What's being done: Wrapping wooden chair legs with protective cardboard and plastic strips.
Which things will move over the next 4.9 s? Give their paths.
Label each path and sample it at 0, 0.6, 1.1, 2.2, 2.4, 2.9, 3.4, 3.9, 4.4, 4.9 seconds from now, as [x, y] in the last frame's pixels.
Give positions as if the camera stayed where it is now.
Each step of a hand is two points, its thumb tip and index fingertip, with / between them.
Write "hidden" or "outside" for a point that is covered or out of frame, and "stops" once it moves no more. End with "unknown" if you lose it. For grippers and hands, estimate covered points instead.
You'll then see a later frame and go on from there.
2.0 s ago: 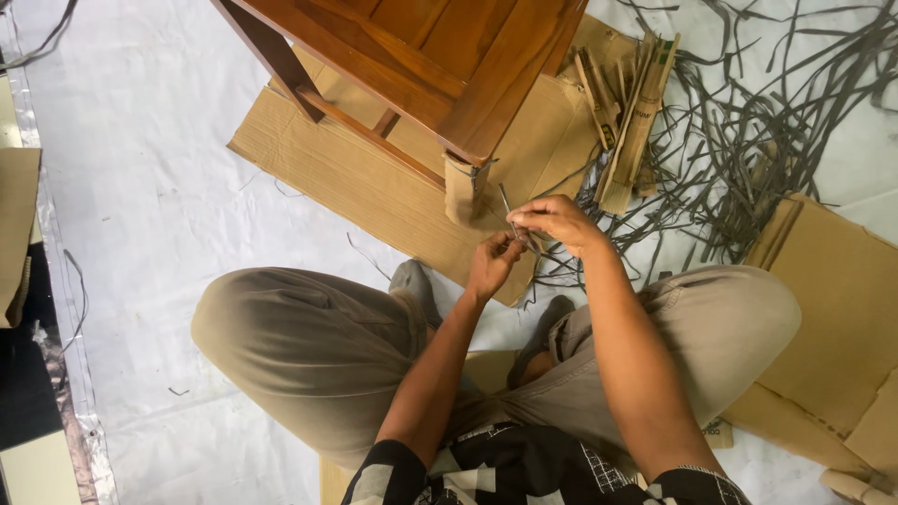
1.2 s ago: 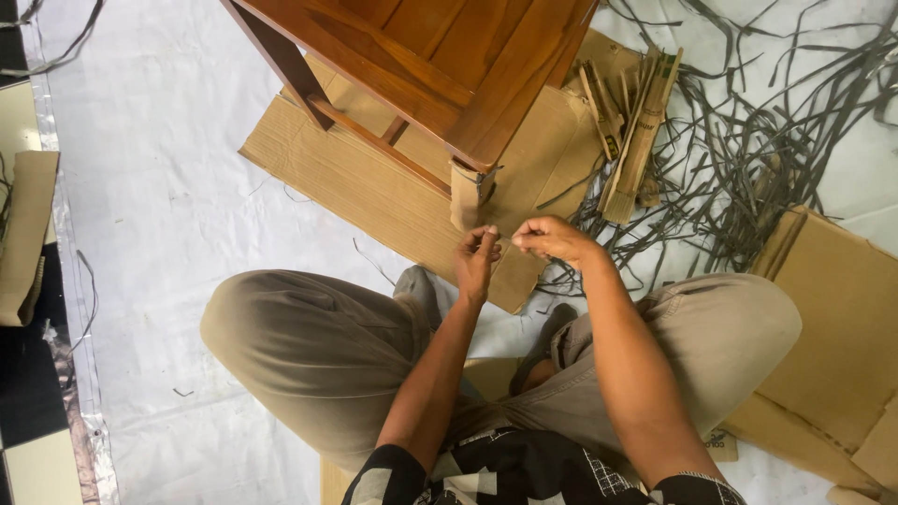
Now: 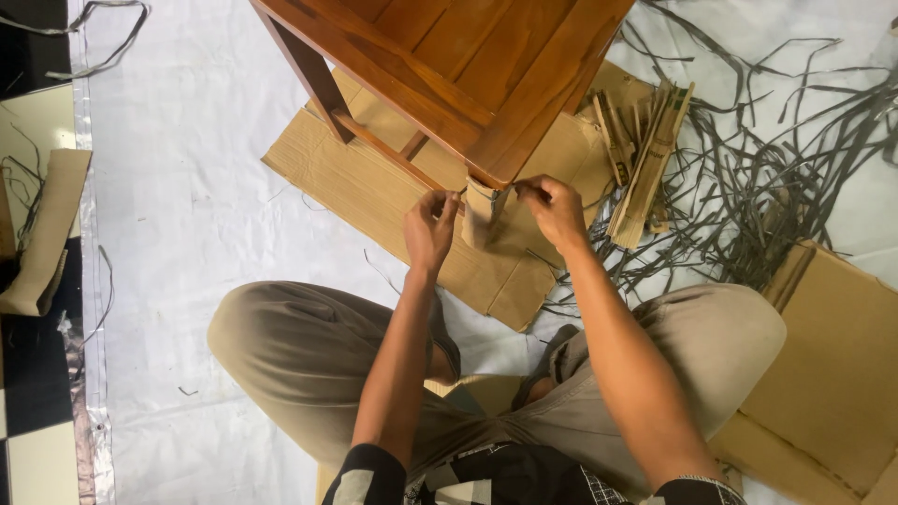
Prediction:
dark plastic tying strip: [491, 192] [490, 227] [489, 223] [484, 227] [484, 226] [481, 224] [479, 217] [481, 218] [481, 222] [481, 215]
left hand: [458, 198]/[458, 200] [475, 222]/[475, 226] [484, 223]/[483, 226] [480, 237]/[477, 243] [481, 229]/[479, 241] [476, 220]/[478, 224] [480, 222]/[480, 222] [486, 235]/[479, 238] [474, 230]/[468, 246] [464, 215]/[458, 231]
right hand: [524, 192]/[518, 190] [502, 226]/[501, 224] [493, 227]/[495, 225] [494, 236]/[484, 226] [493, 236]/[486, 227] [487, 230]/[489, 226] [492, 230]/[485, 222] [494, 234]/[487, 226] [499, 234]/[492, 222] [507, 229]/[500, 222]

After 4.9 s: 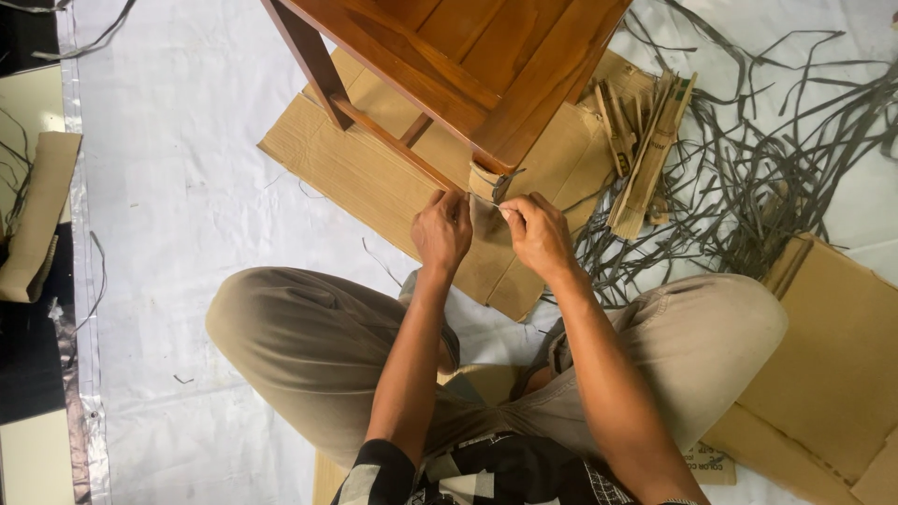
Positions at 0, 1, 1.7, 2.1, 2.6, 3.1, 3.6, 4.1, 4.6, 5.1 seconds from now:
left hand: [467, 200]/[461, 217] [469, 215]/[464, 234] [482, 228]/[478, 244] [446, 203]/[471, 207] [485, 204]/[485, 208] [483, 201]/[487, 205] [483, 203]/[487, 210] [479, 205]/[483, 205] [483, 203]/[480, 199] [478, 191]/[477, 191]
right hand: [510, 216]/[503, 209] [511, 206]/[508, 202] [489, 218]/[481, 206] [488, 211]/[490, 210] [491, 216]/[491, 213] [493, 219]/[491, 217] [497, 216]/[493, 207] [491, 214]/[484, 204] [487, 216]/[484, 207] [491, 219]/[491, 215]

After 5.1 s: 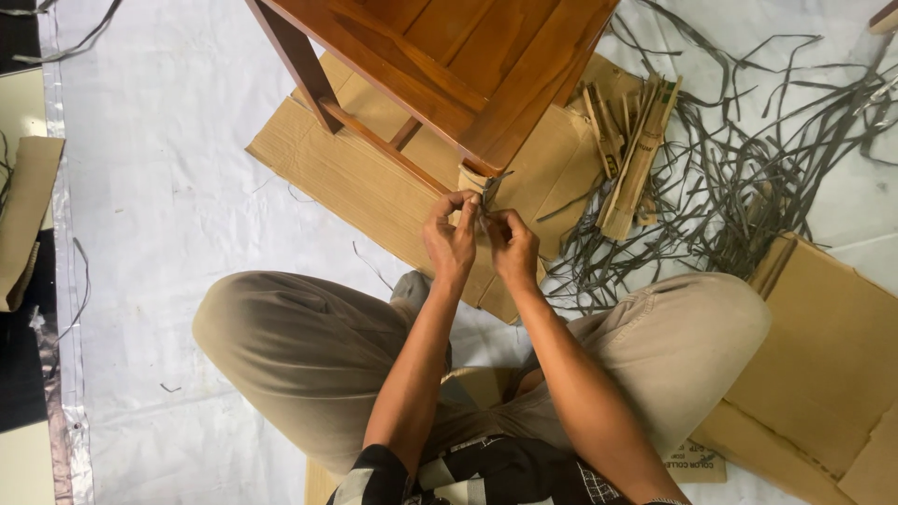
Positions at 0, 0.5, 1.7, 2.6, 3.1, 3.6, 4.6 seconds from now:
dark plastic tying strip: hidden hidden [557, 274] [554, 276] [522, 257] [506, 243] [564, 198]
left hand: [477, 197]/[476, 197] [482, 202]/[481, 198] [495, 292]/[493, 290] [501, 293]/[501, 289] [511, 249]/[516, 255] [499, 241]/[500, 237] [475, 245]/[474, 242]
right hand: [488, 224]/[489, 220] [486, 227]/[488, 225] [521, 279]/[535, 273] [535, 286]/[545, 282] [514, 260]/[513, 252] [509, 253]/[506, 246] [568, 201]/[564, 198]

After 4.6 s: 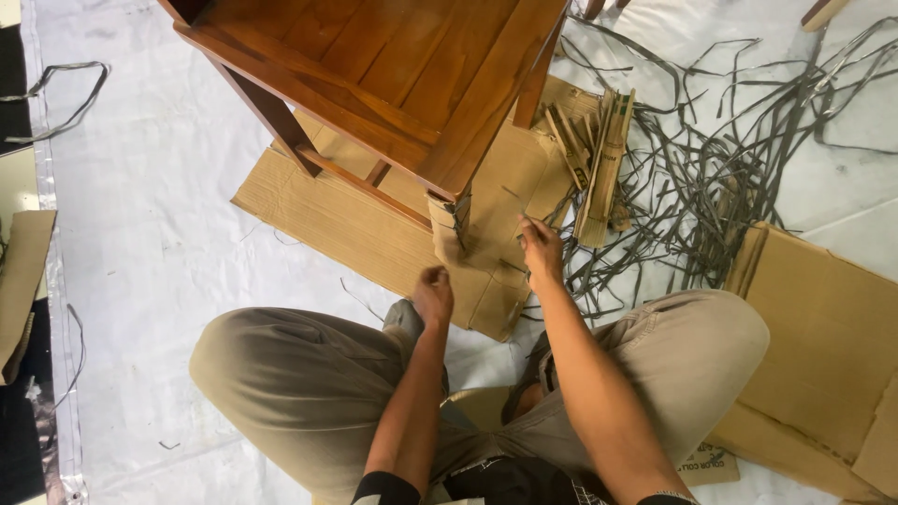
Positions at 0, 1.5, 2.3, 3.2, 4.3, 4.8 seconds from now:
dark plastic tying strip: [519, 217] [458, 235] [447, 246] stops
left hand: [445, 273]/[445, 270] [426, 240]/[431, 243] [445, 245]/[442, 245] [445, 259]/[442, 250] [444, 253]/[442, 258] [440, 256]/[438, 260]
right hand: [523, 219]/[519, 217] [477, 234]/[473, 235] [452, 248]/[454, 248] [449, 254]/[454, 249] [457, 254]/[444, 245] [451, 259]/[444, 254]

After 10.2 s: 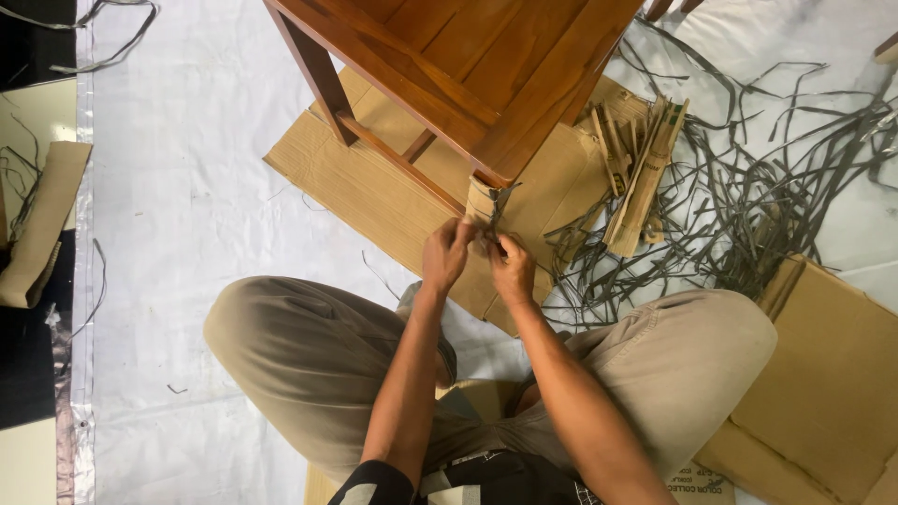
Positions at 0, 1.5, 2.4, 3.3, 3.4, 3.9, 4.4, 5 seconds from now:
left hand: [468, 225]/[474, 234] [479, 238]/[479, 237] [466, 231]/[469, 226] [476, 233]/[474, 232] [476, 232]/[475, 232] [481, 236]/[472, 234] [497, 281]/[491, 278] [493, 292]/[488, 290]
right hand: [490, 243]/[488, 239] [486, 243]/[483, 235] [489, 239]/[493, 233] [479, 258]/[476, 253] [474, 268]/[472, 263] [480, 287]/[476, 286] [542, 270]/[548, 267] [561, 253]/[559, 248]

